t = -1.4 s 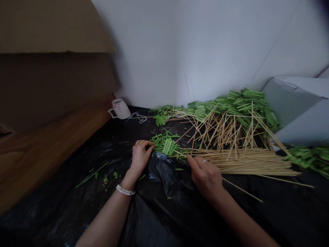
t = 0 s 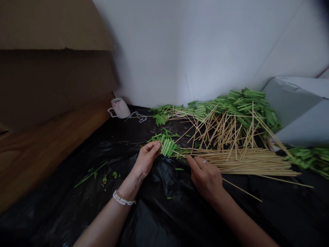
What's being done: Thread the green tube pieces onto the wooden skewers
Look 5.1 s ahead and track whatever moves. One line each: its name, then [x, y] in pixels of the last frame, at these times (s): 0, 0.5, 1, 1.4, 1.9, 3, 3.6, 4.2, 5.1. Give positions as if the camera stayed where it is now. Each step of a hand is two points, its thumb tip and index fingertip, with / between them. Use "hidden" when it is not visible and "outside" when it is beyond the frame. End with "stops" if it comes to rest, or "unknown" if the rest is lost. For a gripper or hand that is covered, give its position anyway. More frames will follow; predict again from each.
wooden skewer loaded with green pieces: [182, 155] [183, 155] [182, 156] [182, 157] [182, 157] [188, 118] [237, 113] [238, 118] [238, 118]
green tube piece: [161, 144] [162, 146] [162, 146] [162, 147] [163, 147] [152, 103] hidden hidden hidden
left hand: [162, 144]/[161, 144] [161, 145]/[160, 143] [161, 147]/[159, 144] [161, 147]/[160, 145] [163, 148]/[162, 146] [153, 139]/[153, 133] [162, 144]/[163, 141] [182, 169]/[184, 171] [181, 169]/[182, 170]
right hand: [194, 163]/[187, 156] [194, 163]/[187, 156] [195, 164]/[186, 157] [194, 164]/[186, 157] [195, 164]/[187, 157] [229, 142]/[224, 137] [235, 136]/[234, 137] [215, 150]/[213, 151] [226, 160]/[223, 166]

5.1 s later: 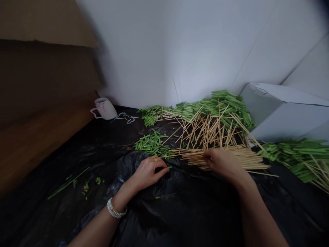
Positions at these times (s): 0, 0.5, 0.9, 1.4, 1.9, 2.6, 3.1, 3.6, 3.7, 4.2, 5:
wooden skewer: hidden hidden [199, 155] [196, 165] [196, 164] [189, 164] [186, 163] [184, 168] [184, 169] [184, 163] [175, 158]
green tube piece: hidden hidden hidden hidden hidden hidden hidden hidden hidden [152, 155] [153, 148]
left hand: [168, 170]/[170, 171] [168, 169]/[168, 170] [168, 169]/[168, 170] [167, 166]/[169, 165] [165, 163]/[166, 163] [157, 156]/[159, 162] [149, 150]/[150, 156] [153, 155]/[152, 154] [151, 155]/[152, 155] [153, 154]/[154, 155] [154, 151]/[153, 146]
right hand: [210, 159]/[208, 164] [206, 159]/[203, 161] [202, 160]/[203, 165] [172, 166]/[173, 167] [176, 163]/[176, 164] [176, 162]/[175, 156] [185, 163]/[177, 158] [181, 166]/[174, 163] [182, 166]/[174, 162] [184, 163]/[176, 156] [183, 162]/[174, 155]

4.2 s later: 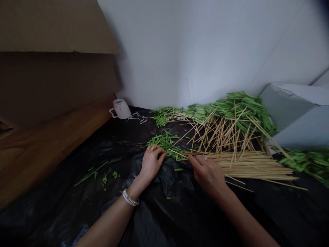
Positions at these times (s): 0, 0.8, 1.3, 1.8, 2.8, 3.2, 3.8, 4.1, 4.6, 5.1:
wooden skewer: [196, 164] [188, 158] [188, 158] [188, 158] [187, 159] [187, 160] [187, 160] [186, 161] [188, 157] [188, 158]
green tube piece: [164, 154] [166, 147] [165, 148] [165, 148] [166, 148] [167, 149] [168, 152] [175, 156] [181, 152] [181, 154]
left hand: [165, 153]/[166, 154] [167, 150]/[166, 145] [165, 148]/[165, 145] [165, 148]/[164, 145] [166, 149]/[165, 145] [167, 149]/[167, 145] [169, 150]/[169, 150] [175, 156]/[176, 157] [164, 148]/[166, 148] [160, 151]/[161, 146]

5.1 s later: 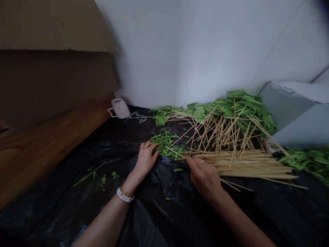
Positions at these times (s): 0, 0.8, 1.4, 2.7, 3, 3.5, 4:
wooden skewer: [187, 158] [186, 158] [185, 166] [185, 157] [184, 158] stops
green tube piece: [180, 153] [179, 154] [176, 162] [179, 152] [178, 154] stops
green tube piece: hidden hidden [155, 143] [163, 147] stops
left hand: [159, 150]/[160, 146] [158, 149]/[163, 147] [154, 144]/[156, 143] [163, 149]/[165, 146] [163, 150]/[165, 147] [163, 150]/[164, 147] [165, 152]/[165, 150]
right hand: [194, 164]/[186, 157] [193, 165]/[184, 157] [190, 170]/[182, 166] [194, 164]/[184, 155] [195, 165]/[183, 155] stops

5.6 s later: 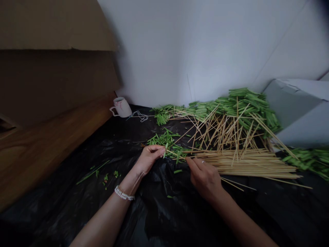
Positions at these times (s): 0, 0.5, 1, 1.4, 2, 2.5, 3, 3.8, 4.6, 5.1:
green tube piece: [178, 156] [178, 155] [177, 155] [181, 151] [179, 152] [178, 153] [178, 154] [177, 155] [177, 155] [182, 150]
green tube piece: [166, 150] [174, 154] [173, 154] [178, 151] [176, 151] [175, 153] [175, 153] [174, 155] [174, 155] [179, 148]
green tube piece: hidden hidden hidden hidden [159, 146] [162, 146] [163, 145] [165, 149] [172, 154] [177, 148]
left hand: [167, 150]/[166, 151] [174, 154]/[173, 158] [172, 153]/[173, 156] [160, 147]/[158, 147] [160, 147]/[160, 145] [164, 148]/[166, 143] [165, 149]/[164, 144] [165, 149]/[165, 147] [173, 155]/[171, 156] [165, 152]/[171, 148]
right hand: [194, 165]/[186, 159] [191, 166]/[183, 158] [192, 165]/[184, 157] [195, 162]/[188, 154] [194, 163]/[187, 155] [194, 164]/[185, 156] [193, 164]/[185, 156] [193, 165]/[185, 157] [190, 166]/[182, 159] [197, 161]/[189, 152]

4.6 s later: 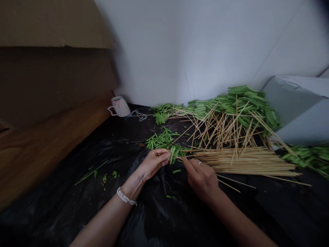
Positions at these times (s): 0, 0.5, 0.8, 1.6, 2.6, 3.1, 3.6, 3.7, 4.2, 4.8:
wooden skewer: [184, 160] [189, 154] [189, 155] [188, 155] [185, 160] stops
green tube piece: [176, 155] [181, 149] [181, 150] [181, 150] [176, 154] stops
green tube piece: [173, 154] [178, 148] [178, 148] [178, 149] [173, 154] stops
green tube piece: [171, 154] [176, 147] [175, 148] [175, 148] [171, 153] stops
small bunch of green tube pieces: hidden hidden hidden hidden hidden hidden [169, 125] [173, 132] [173, 134] [168, 127]
left hand: [172, 155]/[170, 156] [164, 151]/[170, 148] [164, 152]/[168, 151] [164, 152]/[166, 149] [169, 135]/[166, 136] [164, 133]/[169, 130] [166, 127]/[168, 126] [170, 131]/[172, 130] [170, 136]/[173, 134] [163, 130]/[165, 129]
right hand: [190, 166]/[181, 158] [196, 160]/[189, 151] [196, 161]/[188, 153] [195, 161]/[188, 153] [192, 165]/[183, 158] stops

